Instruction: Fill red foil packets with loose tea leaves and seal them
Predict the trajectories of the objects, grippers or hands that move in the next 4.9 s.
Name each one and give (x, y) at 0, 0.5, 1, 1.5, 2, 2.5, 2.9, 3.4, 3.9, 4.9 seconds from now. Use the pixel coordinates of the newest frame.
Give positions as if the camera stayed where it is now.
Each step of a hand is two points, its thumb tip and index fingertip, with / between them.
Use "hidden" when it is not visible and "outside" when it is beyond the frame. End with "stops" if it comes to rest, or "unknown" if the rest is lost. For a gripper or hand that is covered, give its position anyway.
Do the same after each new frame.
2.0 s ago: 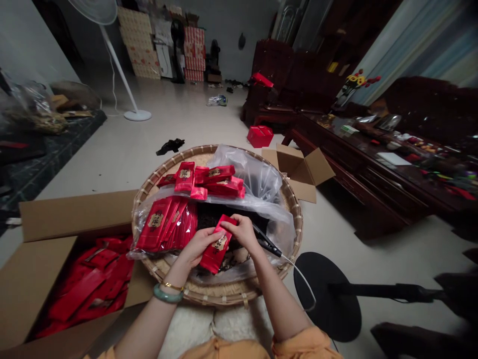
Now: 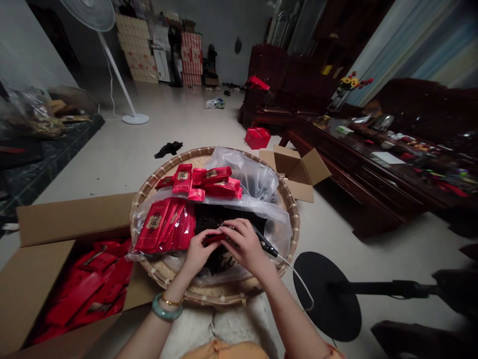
red foil packet: (214, 237) (215, 236) (217, 243) (219, 246) (220, 239) (217, 242) (198, 233) (199, 236) (195, 243) (205, 239)
left hand: (222, 241)/(219, 234) (217, 237)/(218, 234) (222, 248)/(225, 237) (214, 253)/(223, 242) (225, 243)/(225, 236) (226, 252)/(224, 239) (211, 236)/(209, 229) (200, 236)/(203, 224) (192, 239)/(196, 229) (205, 237)/(210, 238)
right hand: (227, 239)/(220, 227) (229, 244)/(215, 236) (226, 251)/(224, 245) (230, 253)/(229, 255) (229, 228)/(232, 218) (226, 231)/(225, 229) (218, 261)/(215, 238) (215, 231)/(208, 218) (216, 228)/(217, 218) (216, 227)/(217, 217)

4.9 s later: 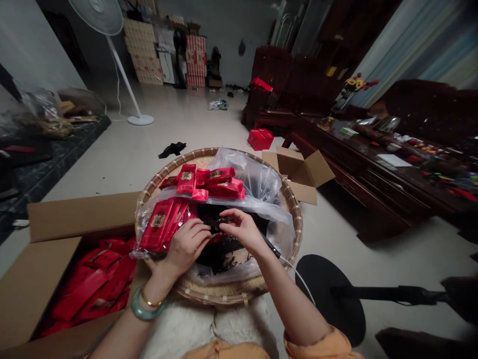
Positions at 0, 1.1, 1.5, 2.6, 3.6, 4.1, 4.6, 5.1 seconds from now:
red foil packet: (208, 238) (214, 239) (216, 238) (218, 252) (216, 268) (218, 262) (216, 257) (215, 258)
black corded heat sealer: (270, 246) (270, 246) (270, 246) (254, 236) (236, 238) (235, 235) (236, 233) (233, 232)
left hand: (208, 237)/(213, 237) (212, 240)/(215, 241) (210, 237)/(215, 230) (224, 236)/(224, 234) (233, 263)/(229, 254) (232, 267)/(228, 256) (228, 253)/(226, 251) (214, 235)/(227, 250)
right hand: (219, 227)/(220, 217) (219, 241)/(215, 234) (218, 236)/(215, 236) (250, 237)/(253, 221) (227, 242)/(223, 234) (228, 238)/(226, 230) (232, 235)/(229, 227) (230, 235)/(227, 227)

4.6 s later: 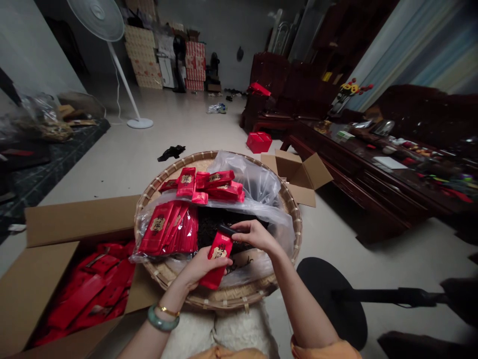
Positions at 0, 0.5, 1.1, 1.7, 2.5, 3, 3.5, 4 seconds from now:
red foil packet: (217, 260) (215, 262) (215, 262) (214, 262) (210, 260) (215, 262) (210, 237) hidden
black corded heat sealer: (236, 235) (234, 235) (234, 236) (233, 236) (251, 237) (261, 245) stops
left hand: (228, 256)/(226, 254) (214, 238)/(227, 253) (214, 239)/(227, 254) (214, 238)/(227, 253) (217, 235)/(213, 231) (219, 235)/(217, 237) (204, 211)/(202, 211) unknown
right hand: (232, 238)/(229, 230) (230, 238)/(227, 230) (230, 239)/(227, 231) (230, 239)/(227, 232) (245, 241)/(248, 227) (222, 236)/(223, 244) (226, 238)/(220, 237) (228, 241)/(223, 243)

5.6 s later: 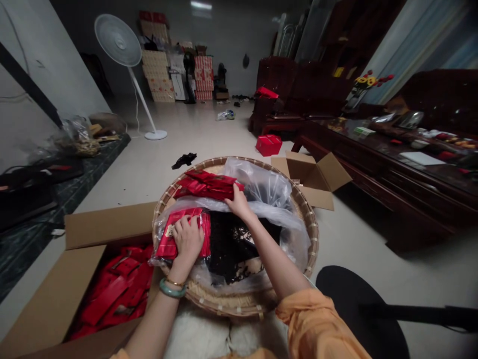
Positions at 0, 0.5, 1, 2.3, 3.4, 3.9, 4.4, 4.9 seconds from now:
red foil packet: hidden hidden (191, 228) (222, 273) (230, 267) (238, 269) (232, 257) (236, 249)
red foil packet: hidden hidden hidden (195, 242) (195, 242) (204, 243) (190, 220) (181, 229)
left hand: (200, 227)/(197, 217) (187, 226)/(173, 216) (194, 233)/(185, 222) (227, 260)/(228, 260) (225, 256)/(230, 253) (200, 242)/(205, 233) (201, 224)/(200, 217) (225, 239)/(228, 245)
right hand: (226, 200)/(234, 183) (228, 197)/(221, 187) (229, 243)/(224, 240) (232, 251)/(228, 245) (240, 257)/(240, 264) (250, 258)/(250, 266) (248, 251)/(243, 251) (249, 251)/(246, 251)

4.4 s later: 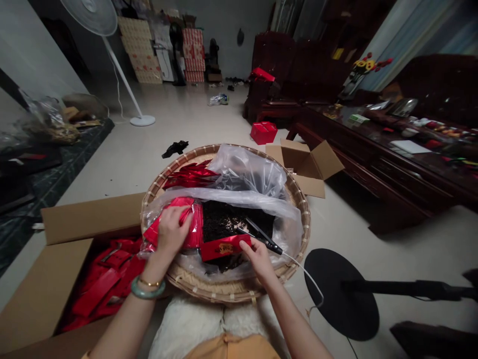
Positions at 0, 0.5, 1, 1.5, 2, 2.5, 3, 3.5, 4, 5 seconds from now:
red foil packet: (225, 247) (229, 239) (231, 247) (227, 247) (232, 247) (230, 247) (219, 240) (214, 243) (212, 242) (216, 235)
red foil packet: (179, 212) (169, 221) stops
left hand: (192, 215)/(191, 208) (217, 230)/(220, 235) (219, 233)/(225, 235) (215, 234)/(214, 223) (224, 255)/(232, 234) (225, 255)/(231, 236) (221, 245)/(220, 230) (221, 246)/(215, 230) (219, 246)/(213, 231) (221, 238)/(214, 223)
right hand: (241, 241)/(236, 241) (242, 241)/(239, 241) (241, 246)/(230, 244) (242, 238)/(228, 246) (241, 234)/(227, 246) (236, 247)/(222, 250) (247, 244)/(244, 233) (226, 222)/(232, 203) (217, 222)/(220, 204) (244, 215)/(237, 212)

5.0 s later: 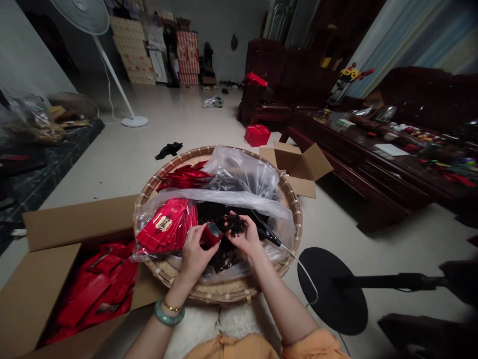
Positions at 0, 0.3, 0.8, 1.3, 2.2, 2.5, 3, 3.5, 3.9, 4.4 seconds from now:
right hand: (238, 215)/(231, 213) (246, 210)/(238, 210) (248, 205)/(239, 207) (243, 209)/(229, 210) (231, 229)/(223, 217) (223, 234)/(217, 223) (214, 247)/(215, 243) (227, 235)/(224, 220) (227, 243)/(224, 231) (237, 224)/(232, 218)

